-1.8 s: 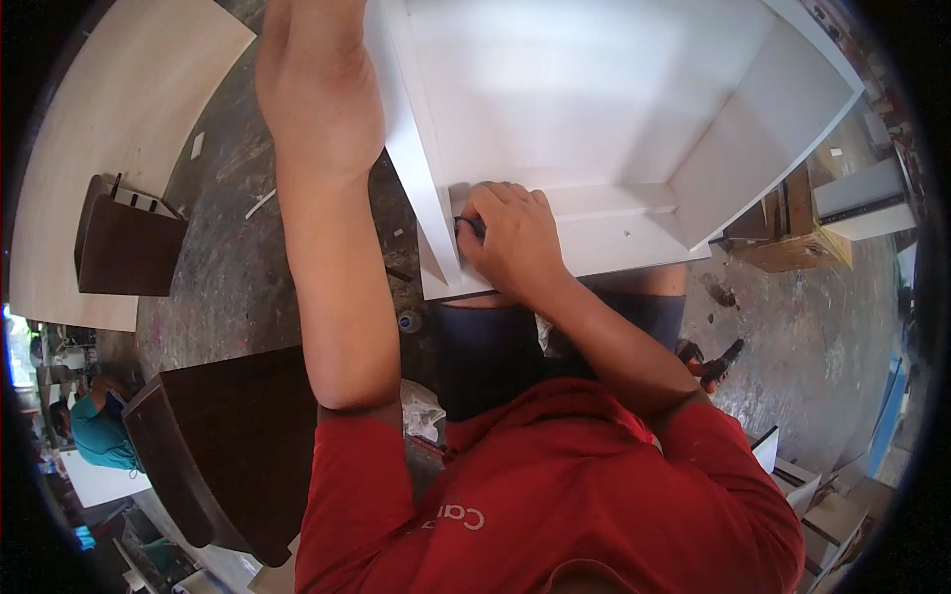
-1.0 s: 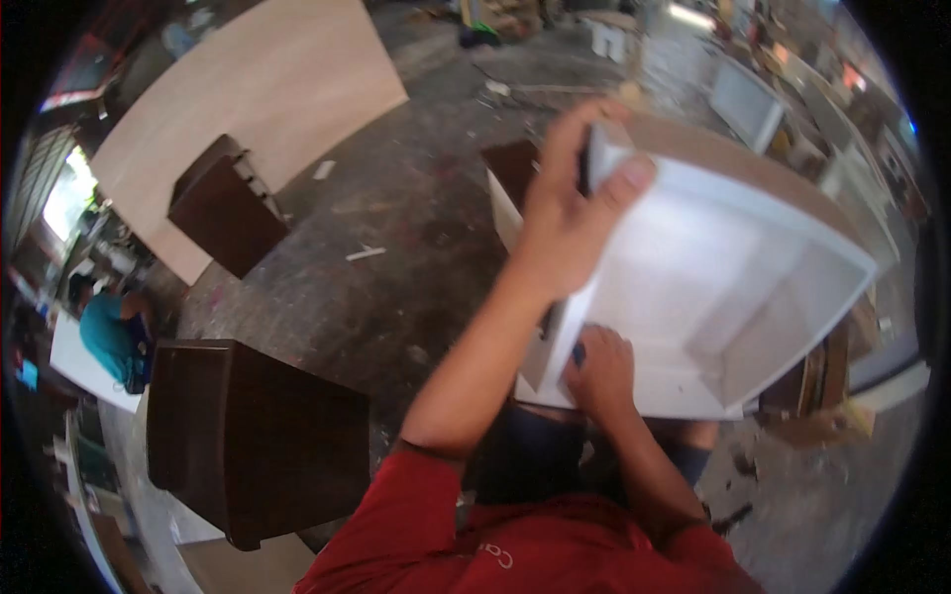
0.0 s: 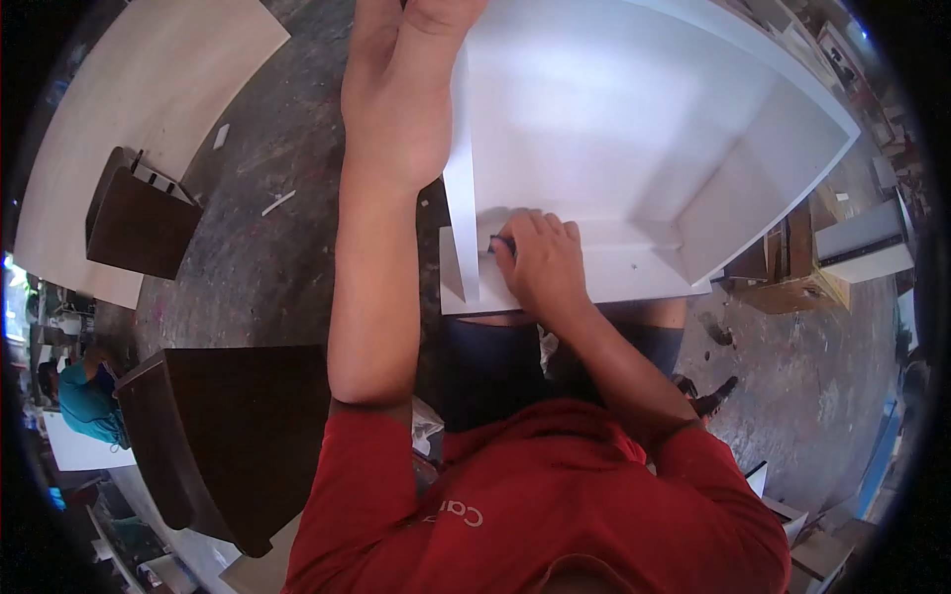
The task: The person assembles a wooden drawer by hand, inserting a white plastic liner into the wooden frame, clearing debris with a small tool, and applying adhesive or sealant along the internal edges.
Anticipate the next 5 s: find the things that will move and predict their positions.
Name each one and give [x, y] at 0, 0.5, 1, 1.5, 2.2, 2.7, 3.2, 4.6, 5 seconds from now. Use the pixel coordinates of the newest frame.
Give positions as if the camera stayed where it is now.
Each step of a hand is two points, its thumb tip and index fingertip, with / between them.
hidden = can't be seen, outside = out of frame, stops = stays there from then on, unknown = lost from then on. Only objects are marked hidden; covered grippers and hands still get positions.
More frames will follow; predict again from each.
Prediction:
white-lined wooden drawer with dark front: [624, 148] [609, 162] [602, 159] [614, 151] [617, 143] [613, 152] [618, 152] [625, 159] [630, 162]
small blue scraper: [501, 244] [508, 250] [523, 250] [535, 250] [521, 246] [536, 242] [576, 235] [569, 250] [618, 233]
left hand: outside outside outside outside outside outside outside [344, 64]/outside [367, 114]/outside
right hand: [506, 241]/[516, 237] [515, 245]/[527, 241] [531, 242]/[543, 240] [546, 242]/[556, 241] [527, 238]/[539, 238] [536, 241]/[548, 241] [578, 233]/[589, 233] [586, 241]/[596, 242] [605, 239]/[616, 239]

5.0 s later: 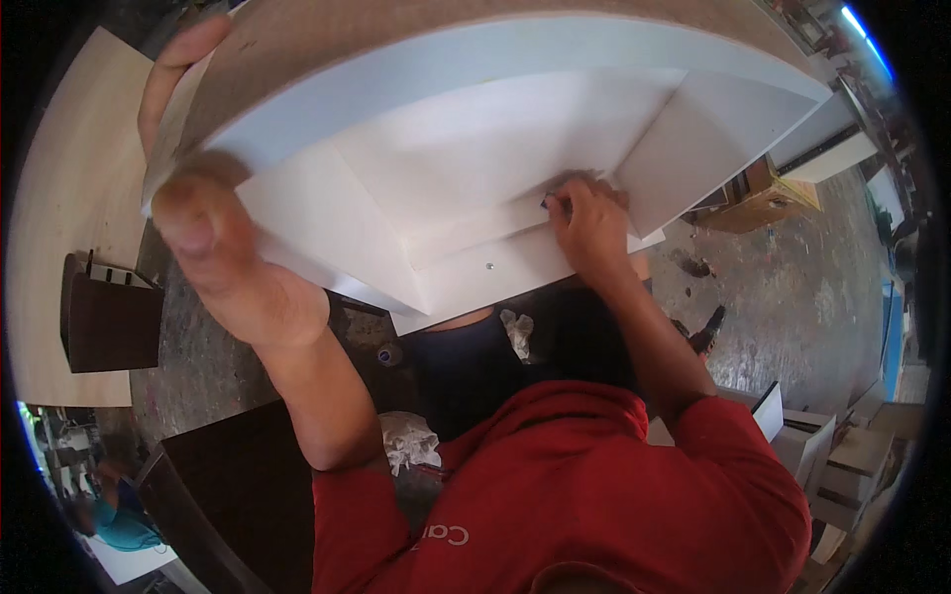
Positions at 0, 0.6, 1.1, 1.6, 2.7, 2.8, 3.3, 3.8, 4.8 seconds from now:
white-lined wooden drawer with dark front: [490, 141] [565, 151] [504, 150] [524, 146] [520, 144] [519, 145] [509, 156] [556, 159] [572, 158]
small blue scraper: [551, 202] [557, 228] [561, 251] hidden hidden hidden hidden hidden [588, 218]
left hand: [183, 221]/[200, 59] [195, 405]/[74, 213] [576, 267]/[561, 238] [567, 235]/[560, 227] [585, 221]/[575, 217] [585, 218]/[575, 215] [601, 222]/[589, 214] [585, 217]/[580, 213] [587, 211]/[582, 207]
right hand: [540, 211]/[551, 209] [562, 220]/[570, 221] [573, 244]/[572, 232] [761, 274]/[739, 248] [703, 188]/[680, 169] [703, 190]/[682, 172] [702, 208]/[695, 200] [683, 213]/[672, 173] [692, 206]/[672, 148]

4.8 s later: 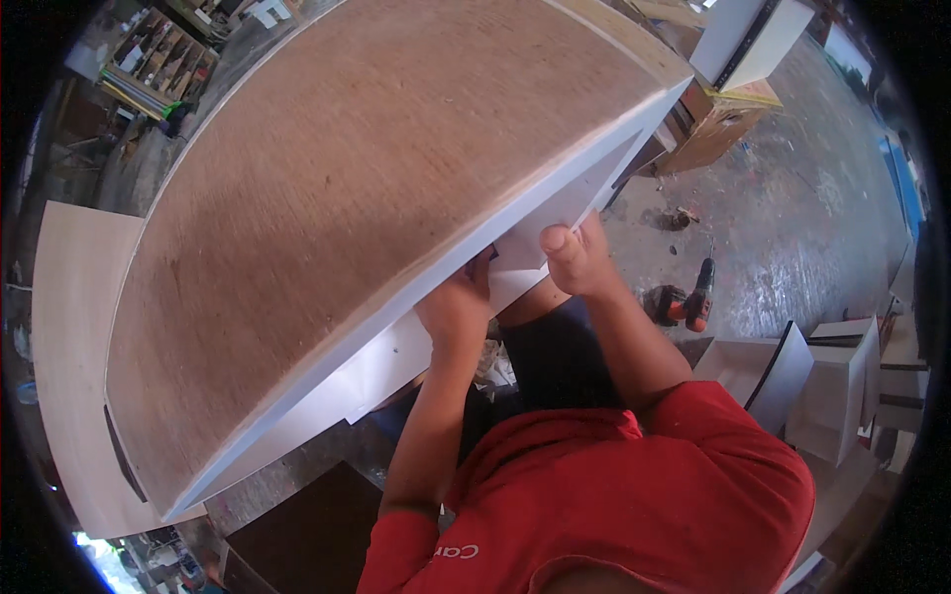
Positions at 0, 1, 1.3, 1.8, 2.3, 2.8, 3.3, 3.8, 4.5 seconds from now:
white-lined wooden drawer with dark front: [394, 245] [387, 252] [387, 242] [387, 248] [387, 246] [381, 249] [375, 245] [390, 240] [370, 256]
small blue scraper: [487, 255] [488, 255] [486, 252] [480, 258] [484, 255] [440, 295] [427, 307] [414, 319] [470, 269]
left hand: [483, 249]/[478, 248] [482, 242]/[471, 243] [482, 241]/[469, 242] [475, 248]/[465, 247] [477, 244]/[471, 243] [432, 286]/[420, 286] [485, 231]/[476, 231] [400, 310]/[391, 305] [454, 269]/[445, 268]
right hand: [542, 235]/[529, 152] [538, 235]/[524, 158] [537, 231]/[522, 158] [540, 233]/[525, 159] [538, 232]/[527, 157] [542, 234]/[529, 154] [541, 230]/[530, 161] [534, 234]/[527, 157] [554, 211]/[532, 167]

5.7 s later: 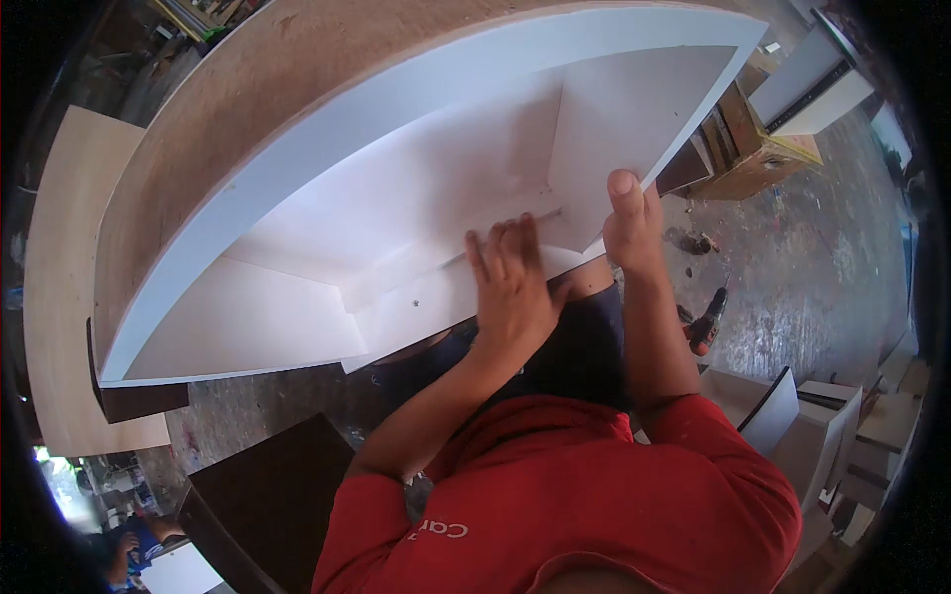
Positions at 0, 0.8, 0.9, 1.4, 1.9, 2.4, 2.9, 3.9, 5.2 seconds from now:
white-lined wooden drawer with dark front: [431, 186] [389, 182] [389, 180] [406, 171] [240, 183] [293, 346] [354, 341] [376, 337] [361, 382]
left hand: [569, 282]/[529, 217] [450, 332]/[398, 277] [448, 338]/[388, 286] [258, 354]/[259, 321] [128, 344]/[140, 294] [159, 386]/[176, 334] [230, 383]/[255, 343] [238, 403]/[270, 362] [152, 415]/[174, 360]
right hand: [611, 173]/[598, 139] [623, 140]/[603, 131] [618, 137]/[600, 130] [625, 149]/[608, 123] [561, 75]/[523, 54] [380, 85]/[319, 88] [543, 125]/[474, 109] [537, 191]/[497, 190] [771, 299]/[733, 207]

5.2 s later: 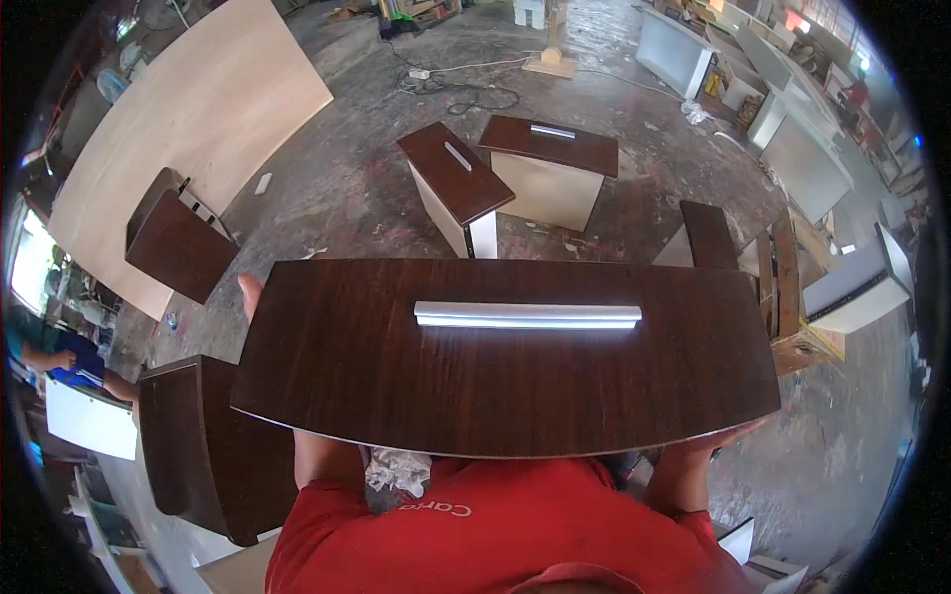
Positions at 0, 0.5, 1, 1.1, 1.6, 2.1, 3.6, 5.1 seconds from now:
white-lined wooden drawer with dark front: [508, 356] [507, 404] [527, 388] [496, 395] [474, 331] [524, 216] [451, 284] [541, 262]
left hand: [239, 283]/[300, 257] [189, 349]/[287, 343] [199, 495]/[320, 454] [214, 568]/[332, 521] outside/[375, 510] [209, 251]/[290, 175] [311, 294]/[320, 264] [443, 327]/[430, 289]
right hand: [764, 420]/[759, 356] [755, 410]/[746, 340] [764, 374]/[727, 303] [751, 354]/[693, 292] [619, 334]/[611, 262] [655, 317]/[689, 231] [629, 305]/[677, 227] [552, 344]/[589, 314]

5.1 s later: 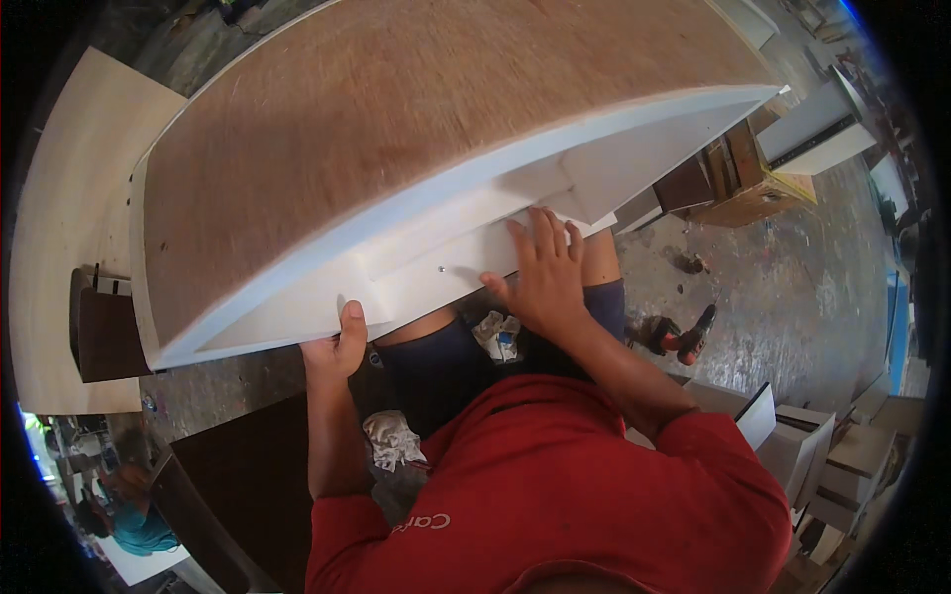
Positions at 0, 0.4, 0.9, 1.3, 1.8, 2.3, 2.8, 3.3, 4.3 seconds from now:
white-lined wooden drawer with dark front: [438, 186] [420, 198] [407, 182] [363, 159] [336, 130] [396, 145] [513, 116] [503, 115] [439, 162]
clear plastic bottle with white cap: hidden hidden hidden hidden hidden hidden [373, 364] [373, 364] [446, 389]
orange-handled screwdriver: hidden hidden [636, 356] [636, 356] [610, 356] [618, 284] hidden hidden hidden
left hand: [355, 308]/[324, 272] [337, 305]/[304, 271] [312, 308]/[280, 279] [234, 313]/[246, 283] [195, 282]/[209, 245] [270, 284]/[248, 258] [443, 366]/[406, 328] [402, 352]/[375, 348] [437, 388]/[459, 364]
right hand: [489, 272]/[520, 224] [422, 323]/[441, 257] [518, 293]/[518, 253] [593, 330]/[595, 319] [593, 380]/[595, 384] [630, 282]/[625, 278] [671, 116]/[676, 97] [651, 120]/[666, 101] [640, 143]/[658, 120]

